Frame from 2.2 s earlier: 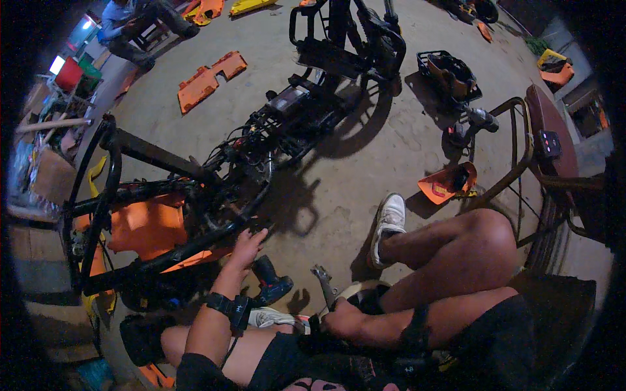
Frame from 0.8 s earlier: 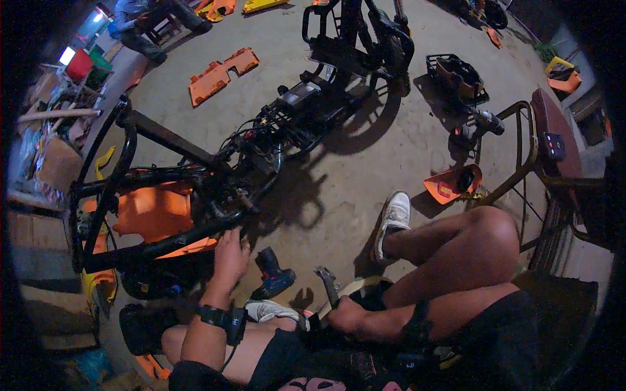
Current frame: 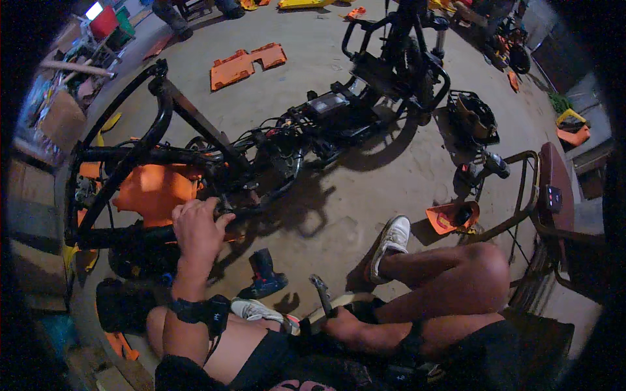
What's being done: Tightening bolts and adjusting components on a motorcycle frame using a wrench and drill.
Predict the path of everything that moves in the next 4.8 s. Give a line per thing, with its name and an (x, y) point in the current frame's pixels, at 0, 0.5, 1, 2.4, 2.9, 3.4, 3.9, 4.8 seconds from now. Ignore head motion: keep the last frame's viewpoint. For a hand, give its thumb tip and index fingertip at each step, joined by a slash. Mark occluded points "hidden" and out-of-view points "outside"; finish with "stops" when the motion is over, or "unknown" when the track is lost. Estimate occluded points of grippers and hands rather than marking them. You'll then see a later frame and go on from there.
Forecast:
adjustable wrench with dark handle: (325, 299) (333, 294) (329, 294) (300, 267) (298, 229) (321, 245) (333, 280) (328, 273)
left hand: (230, 217)/(214, 202) (220, 230)/(206, 222) (224, 240)/(216, 212) (219, 225)/(210, 218) (219, 229)/(210, 213) (228, 222)/(208, 217) (234, 218)/(210, 217) (230, 216)/(206, 215)
right hand: (321, 323)/(327, 316) (332, 319)/(335, 316) (325, 316)/(332, 320) (317, 310)/(315, 290) (314, 290)/(307, 264) (329, 281)/(329, 263) (332, 302)/(330, 299) (325, 292)/(325, 292)

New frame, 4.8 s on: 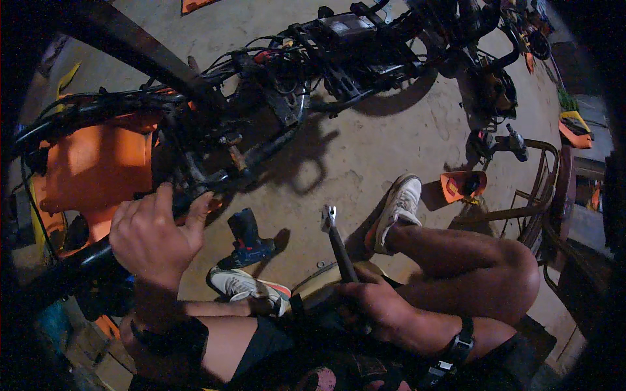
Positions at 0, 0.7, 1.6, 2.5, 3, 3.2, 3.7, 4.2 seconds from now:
black stripped motorcycle frame: (274, 83) (278, 81) (280, 73) (286, 73) (282, 75) (290, 75) (284, 77) (286, 72)
left hand: (203, 193)/(165, 195) (205, 188)/(167, 194) (201, 193)/(171, 187) (193, 190)/(162, 187) (188, 188)/(157, 184) (194, 185)/(164, 179) (184, 186)/(153, 176) (192, 196)/(169, 176)

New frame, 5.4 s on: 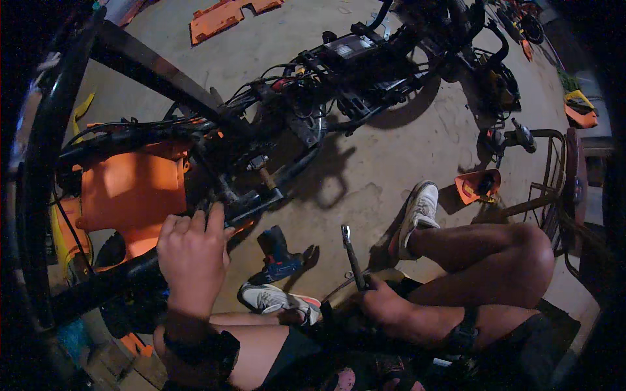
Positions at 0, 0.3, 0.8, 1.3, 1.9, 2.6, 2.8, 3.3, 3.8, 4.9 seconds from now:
adjustable wrench with dark handle: (354, 264) (353, 267) (354, 263) (353, 266) (332, 276) (344, 222) (358, 214) (359, 222) (351, 204) (350, 180)
black stripped motorcycle frame: (298, 106) (297, 103) (297, 103) (294, 105) (300, 101) (279, 105) stops
left hand: (228, 234)/(215, 205) (222, 228)/(213, 206) (223, 228)/(211, 206) (225, 231)/(212, 205) (232, 225)/(225, 204) (225, 228)/(213, 212) (239, 216)/(219, 197) stops
right hand: (351, 298)/(351, 290) (351, 301)/(351, 297) (351, 295)/(353, 285) (350, 296)/(352, 294) (357, 349)/(338, 313) (362, 321)/(355, 261) (362, 303)/(362, 254) (360, 281)/(360, 250) (359, 270)/(359, 235) (362, 244)/(365, 201)

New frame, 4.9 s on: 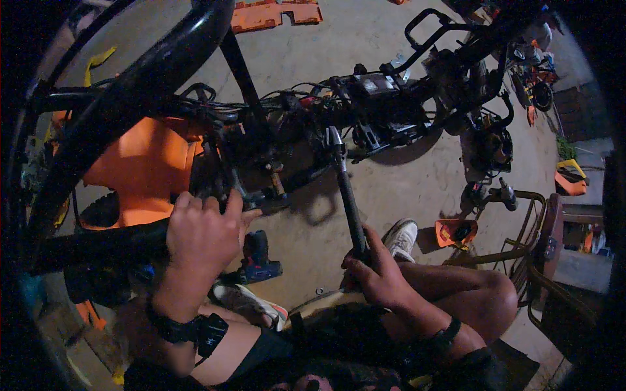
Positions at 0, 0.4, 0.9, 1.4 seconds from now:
adjustable wrench with dark handle: (349, 205) (351, 211) (345, 243) (299, 280)
left hand: (249, 212)/(230, 195) (249, 213)/(231, 194) (244, 211)/(231, 189) (229, 227)/(223, 199)
right hand: (349, 264)/(358, 227) (347, 265)/(358, 235) (342, 262)/(343, 264) (293, 313)/(289, 309)

